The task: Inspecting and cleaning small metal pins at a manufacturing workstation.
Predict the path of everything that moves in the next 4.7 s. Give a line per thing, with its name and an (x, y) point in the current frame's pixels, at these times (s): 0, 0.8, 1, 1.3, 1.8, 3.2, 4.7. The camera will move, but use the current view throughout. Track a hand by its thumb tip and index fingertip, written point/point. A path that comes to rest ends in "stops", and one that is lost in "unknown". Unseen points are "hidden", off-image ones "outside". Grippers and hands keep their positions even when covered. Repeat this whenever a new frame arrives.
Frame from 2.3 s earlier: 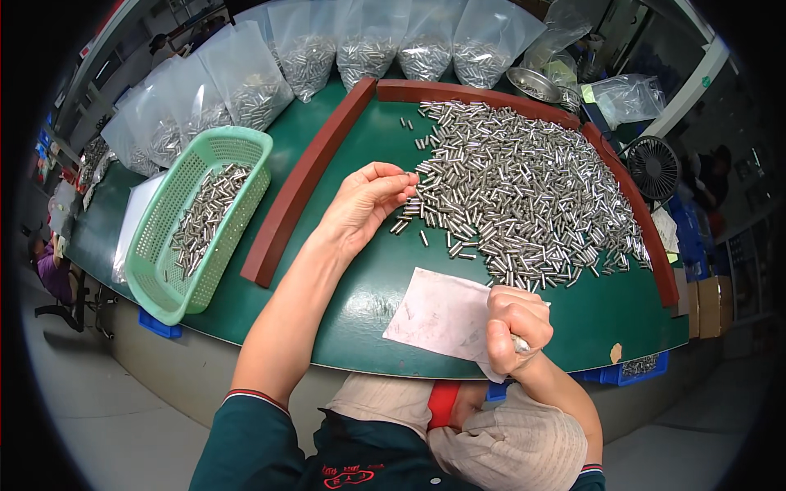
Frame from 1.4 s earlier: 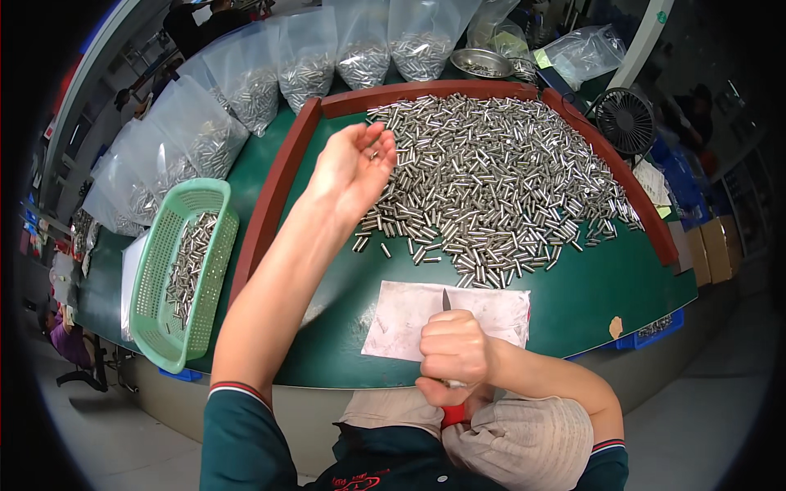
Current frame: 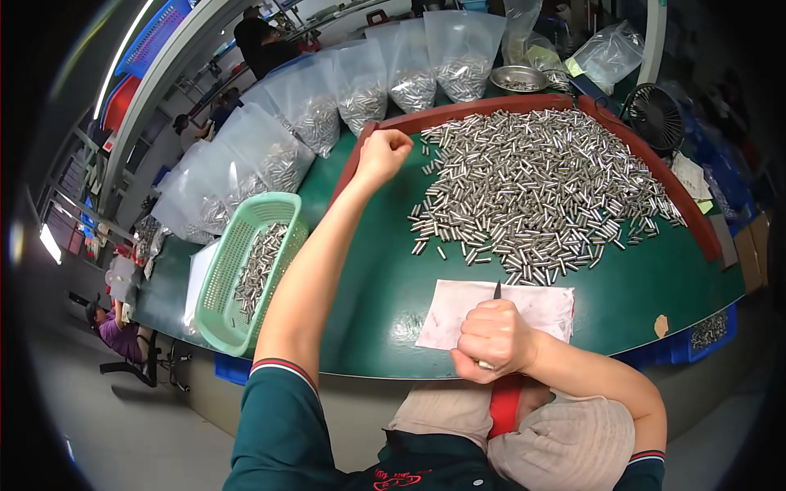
metal deburring scraper with wrapped handle: (495, 309) (497, 302) (497, 292) (494, 294) (498, 306) (511, 285) (504, 287)
small bunch of silver metal pins: hidden hidden hidden hidden (449, 239) (476, 293) (475, 295)
left hand: (402, 147)/(403, 144) (412, 160)/(413, 157) (410, 157)/(411, 154) (409, 132)/(409, 128) (442, 238)/(451, 236) (469, 299)/(473, 290) (470, 298)/(472, 290)
right hand: (454, 351)/(478, 352) (450, 339)/(471, 343) (446, 336)/(467, 340) (443, 338)/(465, 340) (456, 332)/(475, 336) (545, 246)/(536, 288) (518, 250)/(520, 290)

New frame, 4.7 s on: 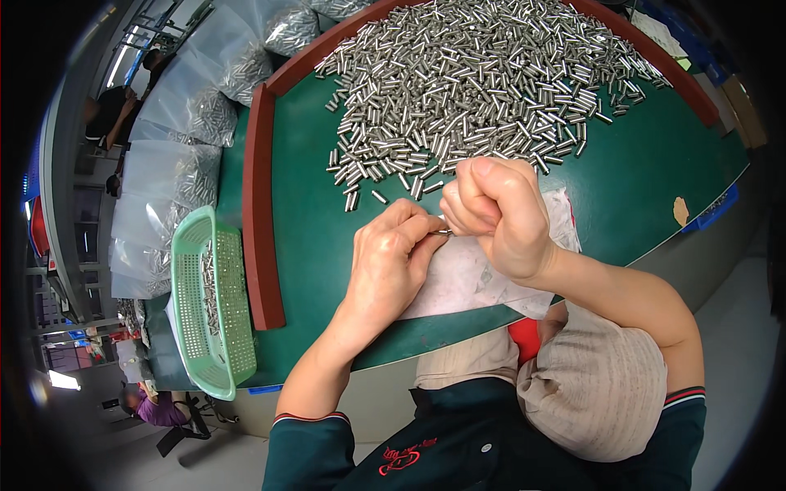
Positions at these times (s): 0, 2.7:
right hand: (474, 163)/(496, 217) (501, 144)/(514, 208)

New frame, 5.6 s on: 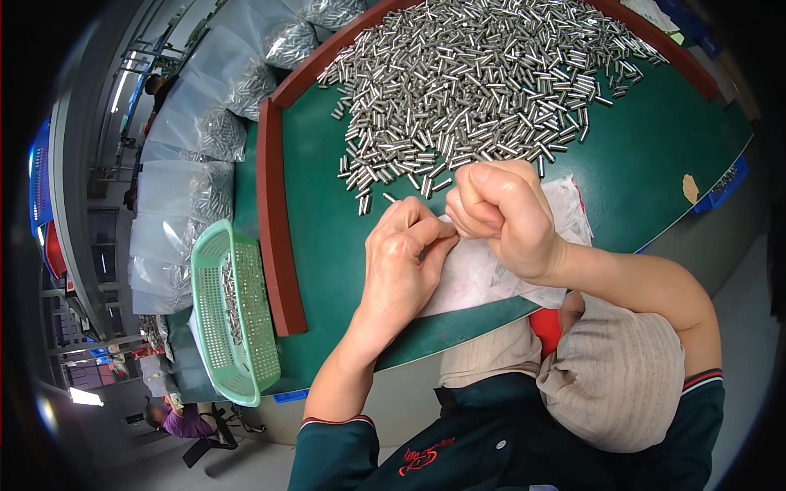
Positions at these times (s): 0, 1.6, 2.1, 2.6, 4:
left hand: (447, 240)/(444, 234) (398, 192)/(422, 183) (394, 193)/(426, 189) (397, 193)/(394, 193) (415, 197)/(424, 187)
right hand: (473, 182)/(495, 220) (485, 147)/(509, 201) (488, 145)/(512, 197) unknown

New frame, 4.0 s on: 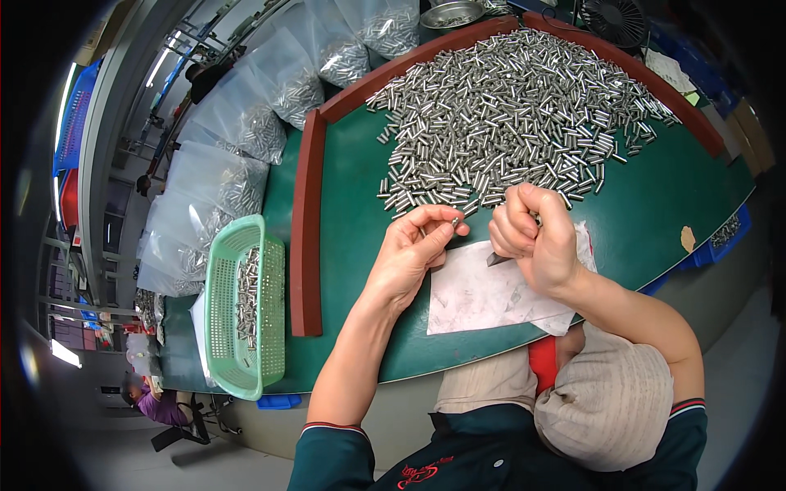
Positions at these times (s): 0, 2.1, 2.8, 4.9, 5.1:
small bunch of silver metal pins: (454, 223) hidden (454, 216) (480, 260) (478, 261)
left hand: (449, 225)/(457, 218) (452, 213)/(446, 209) (454, 224)/(452, 219) (472, 265)/(463, 262) (469, 267)/(462, 265)

